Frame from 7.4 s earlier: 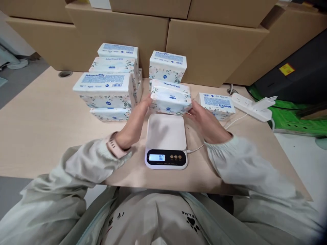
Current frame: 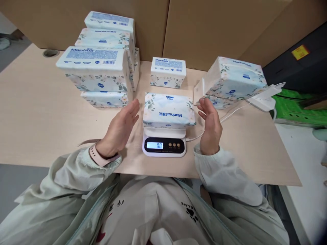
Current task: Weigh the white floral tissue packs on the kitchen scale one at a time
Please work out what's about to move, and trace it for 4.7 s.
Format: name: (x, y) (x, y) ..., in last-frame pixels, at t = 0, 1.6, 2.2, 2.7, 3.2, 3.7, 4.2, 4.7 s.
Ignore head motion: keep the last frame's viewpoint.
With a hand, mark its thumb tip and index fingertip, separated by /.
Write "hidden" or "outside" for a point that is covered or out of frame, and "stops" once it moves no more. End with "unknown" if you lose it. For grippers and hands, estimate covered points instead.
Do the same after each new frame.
white floral tissue pack: (169, 110) (175, 42) (173, 47) stops
white floral tissue pack: (95, 68) (95, 68) (95, 68) (154, 93) (169, 111) stops
left hand: (133, 100)/(144, 97) (156, 44)/(161, 39) outside/(25, 37) (113, 115)/(124, 87) (129, 116)/(134, 102) (129, 114)/(133, 110) stops
right hand: (210, 112)/(205, 96) (188, 42)/(194, 30) (126, 51)/(124, 63) (189, 109)/(175, 87) (219, 116)/(204, 110) (215, 119)/(200, 122) (204, 122)/(201, 119) (205, 121)/(199, 120)

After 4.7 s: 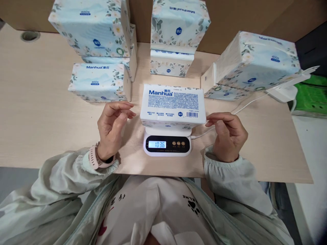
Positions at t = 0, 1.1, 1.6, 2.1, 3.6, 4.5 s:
white floral tissue pack: (173, 106) (170, 71) (169, 66) stops
white floral tissue pack: (99, 82) (99, 82) (99, 82) (100, 83) (173, 32) (173, 32)
left hand: (127, 114)/(130, 108) (163, 70)/(160, 60) (28, 48)/(46, 50) (26, 90)/(70, 79) (104, 99)/(123, 110) (121, 104)/(128, 104)
right hand: (216, 120)/(209, 118) (185, 68)/(179, 70) (158, 71)/(149, 83) (129, 98)/(124, 85) (227, 108)/(211, 114) (215, 123)/(205, 111)

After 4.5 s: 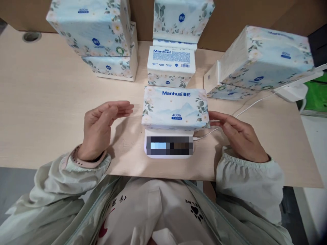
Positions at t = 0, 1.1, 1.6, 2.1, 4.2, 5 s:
white floral tissue pack: (89, 26) (89, 26) (63, 5) (172, 106) (105, 83) (91, 87)
white floral tissue pack: (110, 66) (110, 66) (110, 66) (110, 66) (110, 66) (97, 47)
left hand: (120, 106)/(128, 105) (14, 12)/(24, 1) outside/(52, 30) (133, 126)/(138, 110) (71, 86)/(88, 90) outside/(84, 43)
right hand: (218, 124)/(207, 112) (185, 44)/(170, 43) (93, 6)/(119, 13) (197, 138)/(201, 109) (142, 112)/(135, 83) unknown

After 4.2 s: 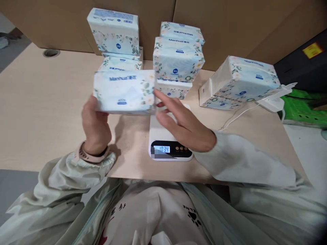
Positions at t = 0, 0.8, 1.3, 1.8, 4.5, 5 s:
white floral tissue pack: (124, 92) (109, 96) stops
white floral tissue pack: (121, 65) (115, 64) (172, 104) (115, 38) stops
white floral tissue pack: (114, 31) (114, 31) (114, 31) (114, 31) (113, 29) (85, 33)
white floral tissue pack: (125, 55) (125, 55) (125, 55) (125, 55) (120, 57) (105, 77)
left hand: (94, 94)/(105, 97) (38, 5)/(104, 61) (129, 121)/(146, 112) (133, 120)/(144, 120) unknown

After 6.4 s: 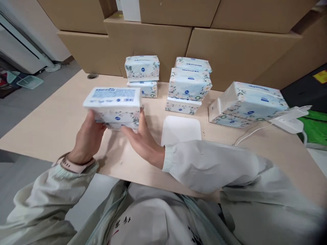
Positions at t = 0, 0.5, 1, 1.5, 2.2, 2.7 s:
white floral tissue pack: (113, 105) (174, 108) (186, 122) stops
white floral tissue pack: (119, 126) (116, 119) stops
left hand: (95, 106)/(108, 103) (149, 141)/(153, 108) (153, 129)/(159, 115) (142, 125)/(157, 117) (143, 126)/(158, 118) (145, 128)/(160, 118)

